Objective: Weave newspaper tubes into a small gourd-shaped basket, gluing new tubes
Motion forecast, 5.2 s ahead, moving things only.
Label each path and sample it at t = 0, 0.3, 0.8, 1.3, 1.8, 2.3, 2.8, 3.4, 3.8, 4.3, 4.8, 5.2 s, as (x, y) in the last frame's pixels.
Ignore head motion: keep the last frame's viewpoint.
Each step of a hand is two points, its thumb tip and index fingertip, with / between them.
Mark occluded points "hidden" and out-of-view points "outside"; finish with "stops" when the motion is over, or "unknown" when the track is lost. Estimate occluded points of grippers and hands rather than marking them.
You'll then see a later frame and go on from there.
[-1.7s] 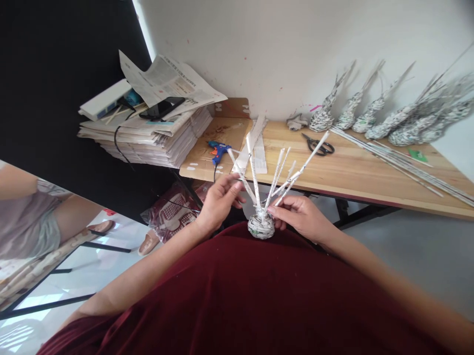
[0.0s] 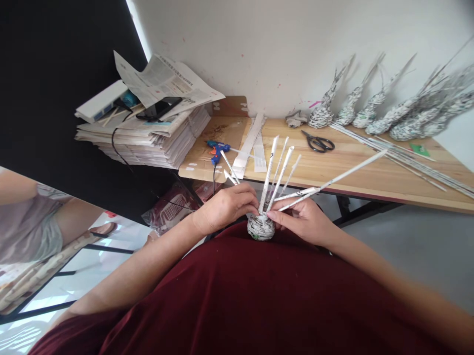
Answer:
left hand: (259, 211)/(258, 212) (261, 210)/(260, 206) (259, 208)/(257, 210) (255, 208)/(256, 212) (259, 210)/(256, 209) (263, 206)/(257, 206) (263, 210)/(257, 208) (262, 209)/(256, 206) (260, 206)/(253, 196) (265, 212)/(262, 189) (268, 214)/(252, 202) (266, 211)/(256, 207)
right hand: (265, 214)/(269, 224) (266, 211)/(269, 223) (266, 212)/(267, 219) (263, 211)/(266, 220) (263, 212)/(266, 218) (260, 214)/(260, 217) (260, 216)/(263, 221) (265, 212)/(259, 213) (265, 208)/(262, 211) (266, 209)/(262, 212) (274, 212)/(261, 208) (275, 209)/(271, 211)

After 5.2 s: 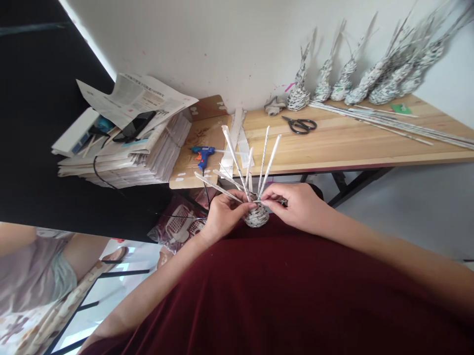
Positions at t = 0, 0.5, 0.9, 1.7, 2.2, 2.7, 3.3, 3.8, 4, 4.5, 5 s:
left hand: (257, 205)/(248, 203) (256, 204)/(250, 203) (257, 202)/(254, 201) (256, 203)/(251, 205) (256, 201)/(249, 206) (254, 196)/(252, 202) (252, 197)/(249, 199) (260, 214)/(256, 206) (260, 212)/(257, 212) stops
right hand: (265, 201)/(262, 204) (259, 196)/(259, 200) (256, 196)/(256, 201) (256, 203)/(262, 200) (265, 193)/(262, 194) (265, 195)/(261, 197) (266, 198)/(259, 200) (261, 205)/(258, 202) (261, 209)/(259, 207) (261, 214)/(259, 213) (263, 209)/(263, 211)

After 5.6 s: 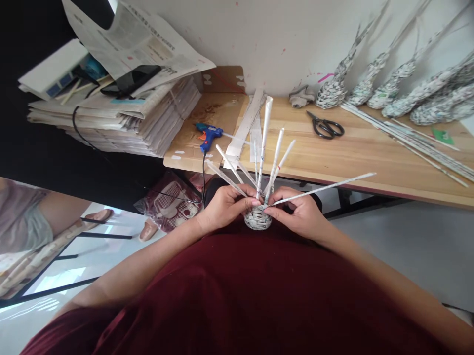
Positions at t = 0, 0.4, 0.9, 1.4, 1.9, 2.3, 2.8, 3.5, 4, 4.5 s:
small woven newspaper basket with protruding spokes: (258, 217) (265, 193) (281, 151) (286, 130) (295, 109) (294, 116) (292, 119) (294, 115) (295, 65) (191, 152)
left hand: (262, 202)/(257, 203) (274, 176)/(267, 177) (300, 138)/(287, 135) (299, 109)/(287, 119) (308, 90)/(301, 99) (304, 98)/(297, 106) (300, 116)/(293, 113) (297, 110)/(294, 113) (287, 76)/(290, 74) (180, 134)/(176, 143)
right hand: (265, 210)/(268, 209) (276, 185)/(279, 186) (289, 141)/(293, 144) (293, 122)/(293, 126) (307, 102)/(303, 107) (304, 111)/(301, 114) (301, 114)/(299, 117) (302, 113)/(300, 108) (308, 108)/(318, 83) (265, 123)/(263, 127)

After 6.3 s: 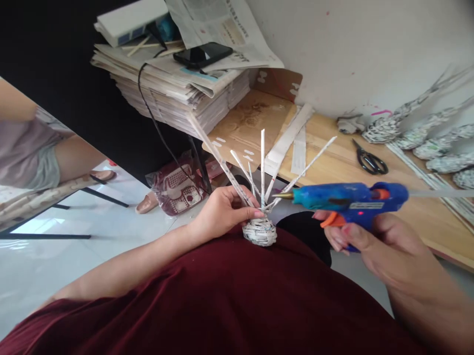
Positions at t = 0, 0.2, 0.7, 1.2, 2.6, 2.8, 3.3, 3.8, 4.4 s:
small woven newspaper basket with protruding spokes: (259, 230) (262, 231) (260, 231) (261, 230) (257, 229) (252, 225) (249, 225) (256, 227) (270, 234)
blue hot glue gun: hidden (347, 218) (332, 222) (336, 225) hidden (378, 158) (269, 132) stops
left hand: (269, 217)/(255, 209) (272, 218)/(257, 211) (269, 217)/(256, 211) (269, 216)/(258, 210) (265, 214)/(252, 209) (259, 210)/(246, 207) (256, 209)/(243, 206) (262, 210)/(251, 209) (275, 215)/(266, 216)

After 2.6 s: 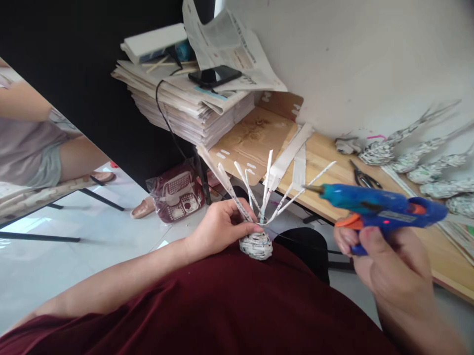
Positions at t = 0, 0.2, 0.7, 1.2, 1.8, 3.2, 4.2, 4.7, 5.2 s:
small woven newspaper basket with protruding spokes: (256, 244) (252, 240) (249, 239) (256, 241) (269, 250) (269, 254) stops
blue hot glue gun: hidden (373, 182) (271, 148) stops
left hand: (265, 228)/(253, 223) (260, 225)/(247, 220) (256, 223)/(243, 219) (262, 225)/(251, 223) (276, 231)/(266, 230) (273, 237)/(269, 228) (274, 237)/(266, 231) (276, 238)/(270, 232) (276, 243)/(270, 234)

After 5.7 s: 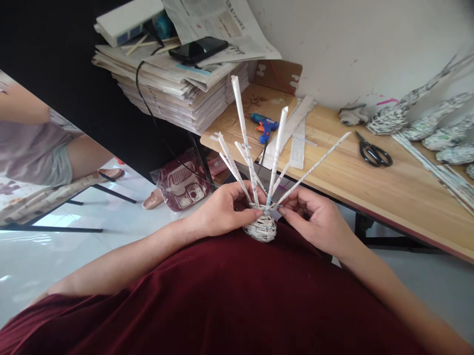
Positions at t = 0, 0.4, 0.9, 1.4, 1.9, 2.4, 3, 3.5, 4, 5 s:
small woven newspaper basket with protruding spokes: (261, 227) (264, 227) (266, 218) (280, 203) (274, 219) (272, 218) (272, 220) (247, 197) (222, 183) (241, 213)
blue hot glue gun: (265, 126) (265, 126) (265, 126) (265, 126) (265, 126) (265, 126) (265, 126) (265, 126) (266, 127) (346, 166)
left hand: (268, 216)/(265, 205) (269, 218)/(268, 197) (270, 208)/(265, 180) (268, 193)/(278, 174) (276, 201)/(275, 190) (268, 203)/(262, 201) (272, 202)/(269, 201) (245, 183)/(244, 185) (215, 168)/(214, 173) (248, 196)/(245, 193)
right hand: (279, 209)/(279, 207) (289, 205)/(287, 200) (284, 214)/(283, 206) (279, 206)/(274, 189) (277, 216)/(265, 193) (267, 222)/(261, 200) (272, 221)/(259, 196) (246, 201)/(244, 185) (261, 126)/(272, 137) (343, 180)/(320, 185)

